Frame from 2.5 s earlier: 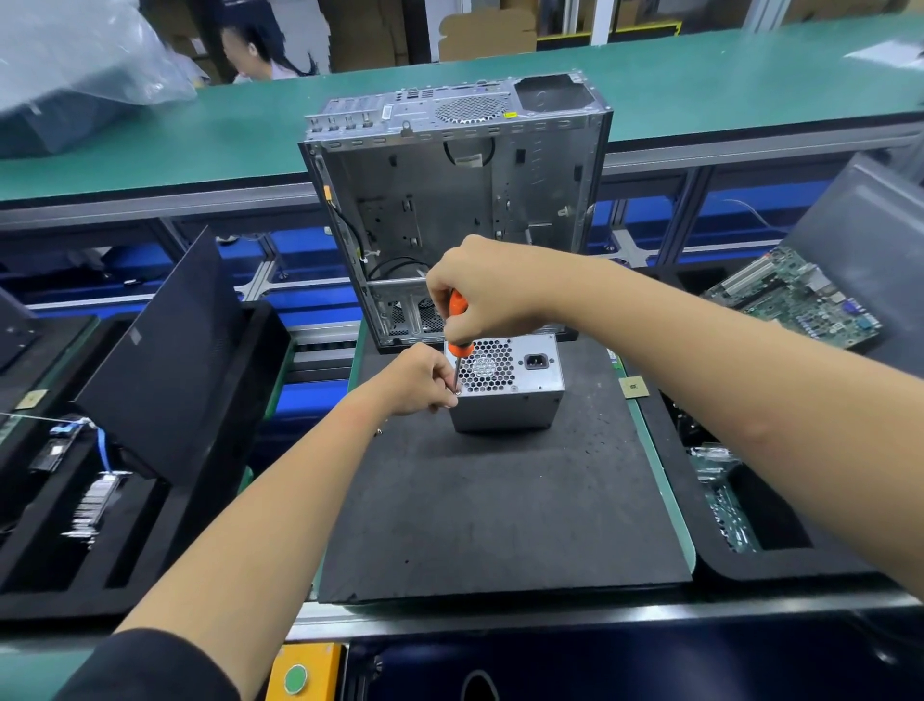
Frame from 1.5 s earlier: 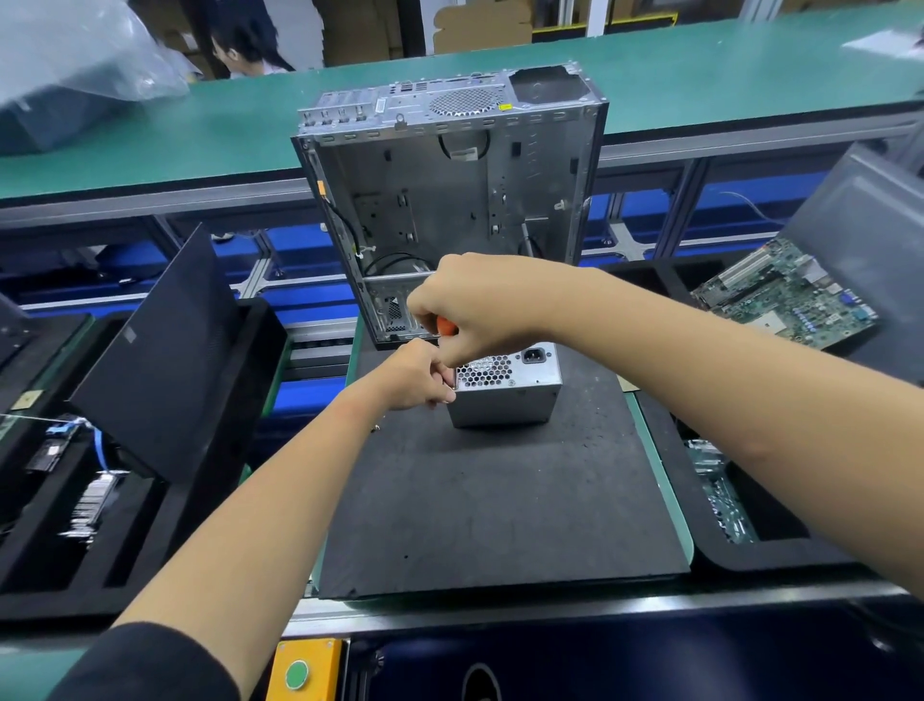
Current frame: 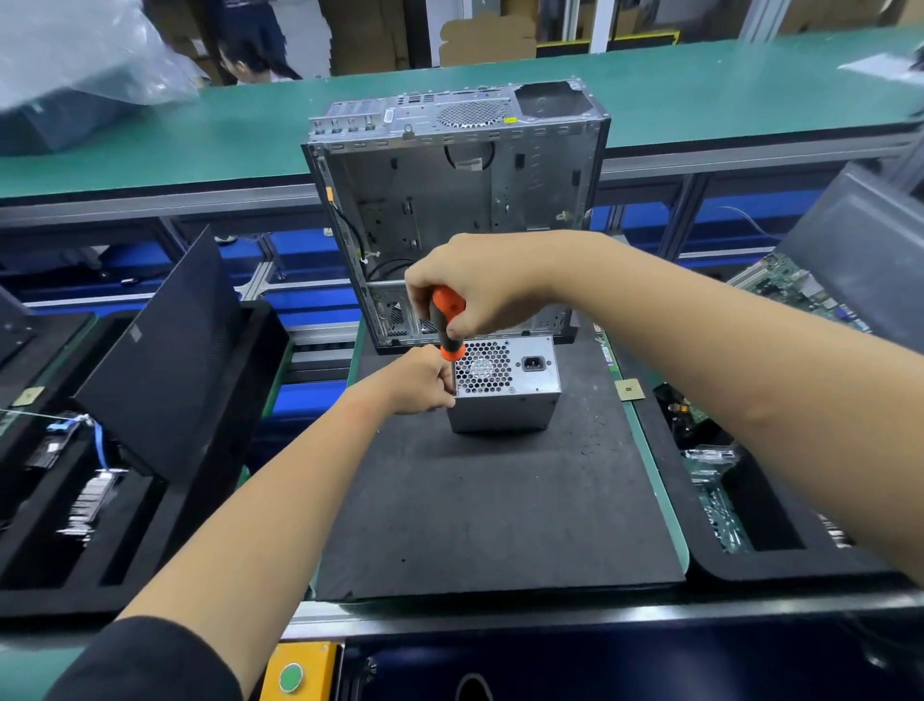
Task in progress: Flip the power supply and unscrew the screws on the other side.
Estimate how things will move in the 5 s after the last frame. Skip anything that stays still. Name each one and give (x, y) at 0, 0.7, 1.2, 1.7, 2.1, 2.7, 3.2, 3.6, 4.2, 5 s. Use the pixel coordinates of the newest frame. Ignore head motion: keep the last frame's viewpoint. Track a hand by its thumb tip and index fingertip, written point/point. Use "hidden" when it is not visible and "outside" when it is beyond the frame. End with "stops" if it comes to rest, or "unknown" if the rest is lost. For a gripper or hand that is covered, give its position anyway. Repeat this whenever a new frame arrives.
orange and black screwdriver: (450, 338) (454, 338) (452, 336) (452, 337) (458, 331) (458, 334) (479, 343) (509, 328) (473, 336) (455, 353)
small screw: hidden hidden hidden (454, 391) (457, 391) (458, 391) (455, 377) (453, 367) (407, 373) (368, 428)
left hand: (446, 400)/(444, 394) (445, 400)/(444, 390) (445, 400)/(444, 390) (449, 401)/(446, 387) (452, 395)/(454, 397) (456, 393)/(449, 395) (454, 387)/(446, 390) (457, 386)/(446, 390) (399, 379)/(407, 372) (346, 437)/(363, 433)
right hand: (454, 326)/(429, 316) (411, 312)/(439, 303) (406, 303)/(441, 301) (417, 306)/(445, 304) (449, 310)/(447, 305) (415, 292)/(467, 297) (487, 331)/(496, 317) (536, 308)/(551, 318) (496, 353)/(493, 348) (478, 363)/(483, 369)

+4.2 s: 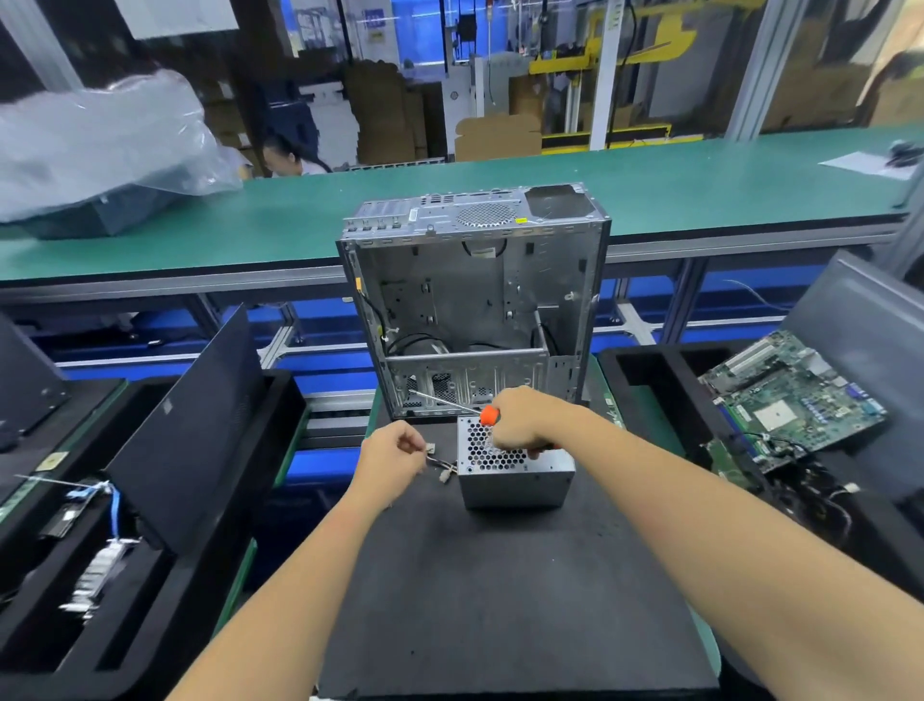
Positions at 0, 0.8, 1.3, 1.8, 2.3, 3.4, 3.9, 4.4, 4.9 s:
orange and black screwdriver: (488, 415) (470, 429) (467, 431) (495, 419) (528, 399) (542, 414) (533, 424) stops
small screw: (423, 449) (381, 502) (384, 506) hidden hidden hidden hidden hidden hidden
left hand: (415, 455)/(423, 448) (359, 512)/(376, 508) (360, 506)/(377, 502) (459, 429)/(462, 421) (514, 450)/(511, 460) (516, 461)/(525, 465) (514, 467)/(522, 462) stops
right hand: (510, 432)/(508, 427) (492, 440)/(498, 446) (491, 442)/(496, 447) (517, 434)/(522, 422) (521, 379)/(535, 374) (528, 398)/(546, 385) (529, 412)/(526, 409) (513, 394)/(511, 397) (519, 397)/(533, 400)

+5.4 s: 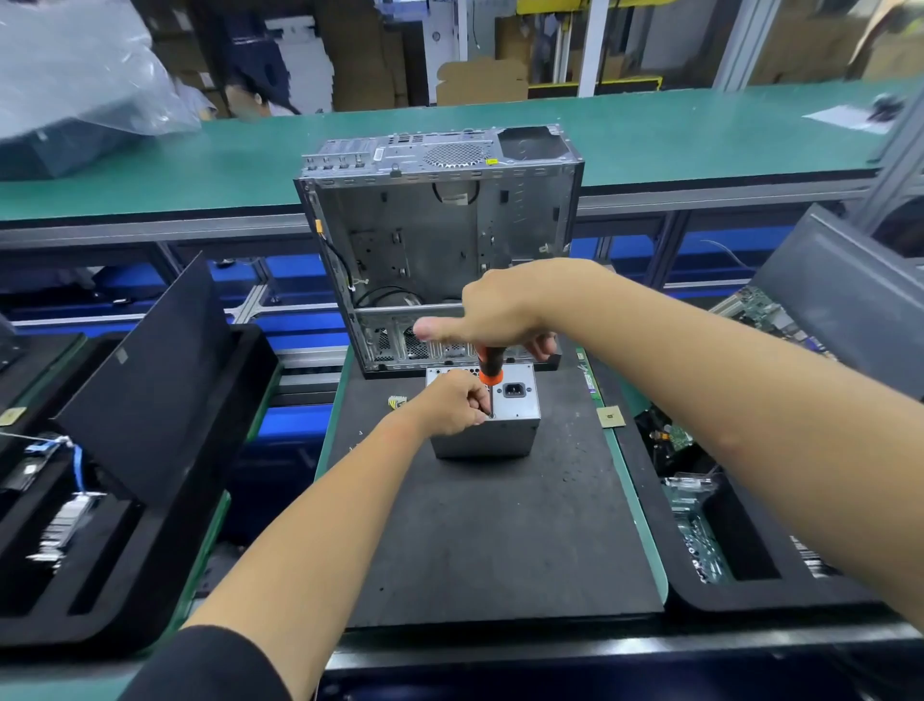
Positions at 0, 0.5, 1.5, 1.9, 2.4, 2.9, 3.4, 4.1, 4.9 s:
orange and black screwdriver: (491, 367) (487, 362) (483, 359) (494, 364) (504, 358) (509, 361) (508, 363) (513, 352) (417, 355)
small screw: (492, 416) (492, 417) (491, 416) (492, 417) (493, 416) (491, 417) hidden hidden (352, 417)
left hand: (475, 416)/(482, 416) (475, 416)/(482, 414) (473, 416)/(480, 413) (472, 413)/(482, 414) (474, 411)/(488, 413) (485, 416)/(490, 413) (491, 416)/(482, 417) (492, 405)/(480, 414) (349, 416)/(355, 417)
right hand: (421, 334)/(502, 364) (486, 363)/(482, 368) (489, 345)/(471, 352) (488, 347)/(496, 344) (505, 346)/(500, 336) (509, 346)/(503, 335) (500, 346)/(504, 337) (513, 338)/(523, 321) (433, 374)/(448, 362)

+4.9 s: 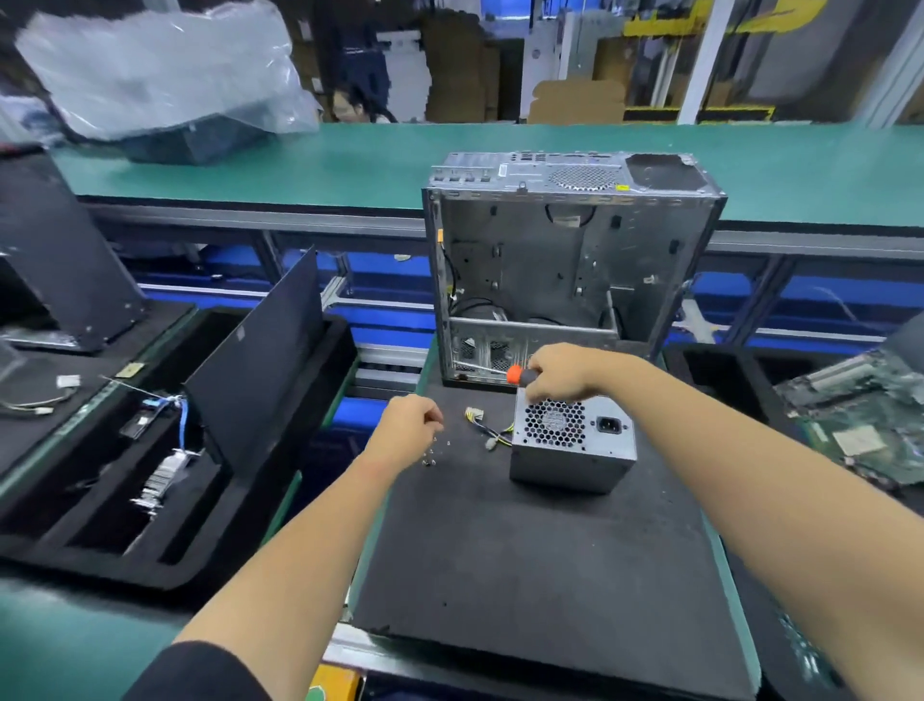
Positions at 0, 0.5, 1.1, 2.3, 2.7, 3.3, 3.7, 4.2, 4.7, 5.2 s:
orange and black screwdriver: (517, 374) (501, 393) (503, 394) (633, 366) (632, 366) (623, 364) (622, 363) (619, 363) (623, 367) (612, 363)
small screw: (437, 425) (418, 457) (423, 456) hidden hidden hidden hidden hidden hidden hidden
left hand: (435, 423)/(440, 425) (401, 460)/(410, 463) (404, 457)/(418, 454) (590, 419)/(601, 420) (591, 416)/(600, 416) (586, 413)/(595, 412) (586, 416)/(594, 415) (583, 416)/(590, 416) (578, 415)/(585, 420) (578, 415)/(584, 422)
right hand: (529, 397)/(549, 387) (514, 418)/(528, 407) (517, 416)/(532, 405) (629, 341)/(651, 340) (627, 344)/(651, 338) (612, 349)/(632, 339) (593, 321)/(629, 333) (616, 347)/(608, 341) (611, 322)/(631, 332) (573, 304)/(621, 329)

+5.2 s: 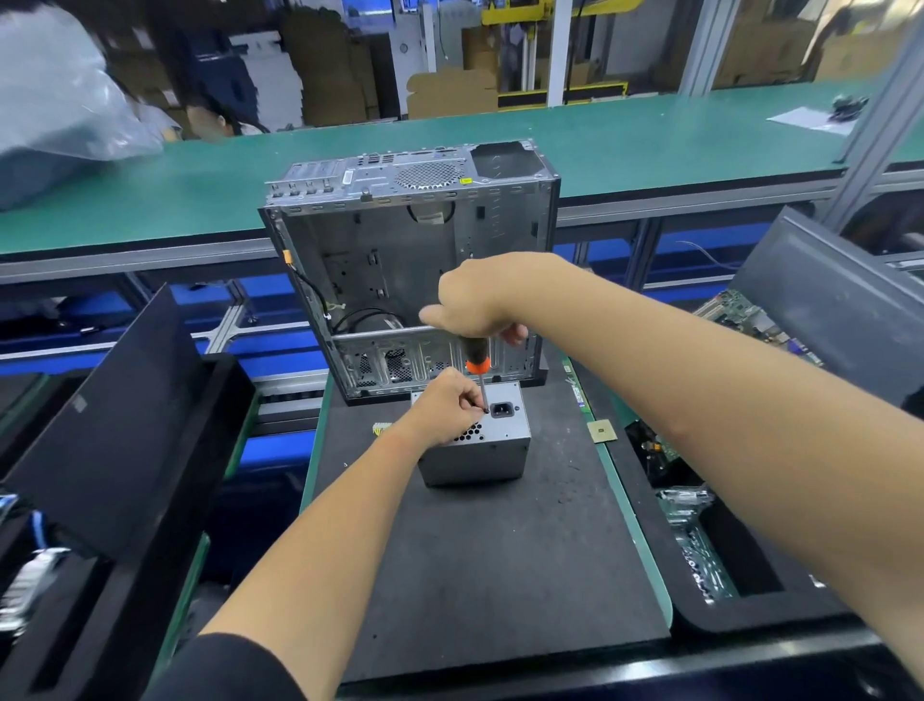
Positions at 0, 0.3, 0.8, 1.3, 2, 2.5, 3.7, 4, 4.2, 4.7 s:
right hand: (429, 307)/(479, 324) (475, 342)/(466, 341) (471, 339)/(470, 330) (487, 348)/(478, 341) (463, 342)/(469, 334) (492, 336)/(476, 327) (473, 327)/(460, 317) (441, 309)/(489, 320) (482, 333)/(472, 333) (483, 337)/(475, 324)

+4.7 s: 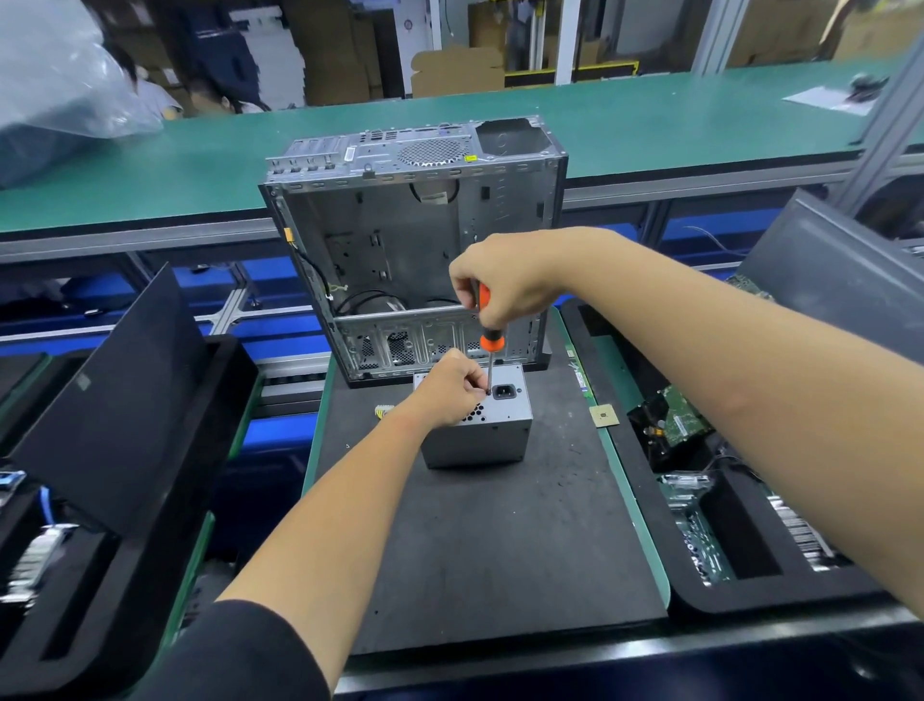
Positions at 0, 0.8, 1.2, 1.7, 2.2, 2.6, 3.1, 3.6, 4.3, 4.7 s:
right hand: (486, 317)/(477, 305) (452, 286)/(501, 296) (472, 288)/(512, 295) (465, 284)/(502, 292) (480, 303)/(482, 299) (478, 297)/(498, 304) (481, 310)/(495, 306) (491, 316)/(485, 310) (479, 292)/(515, 304) (493, 322)/(493, 316)

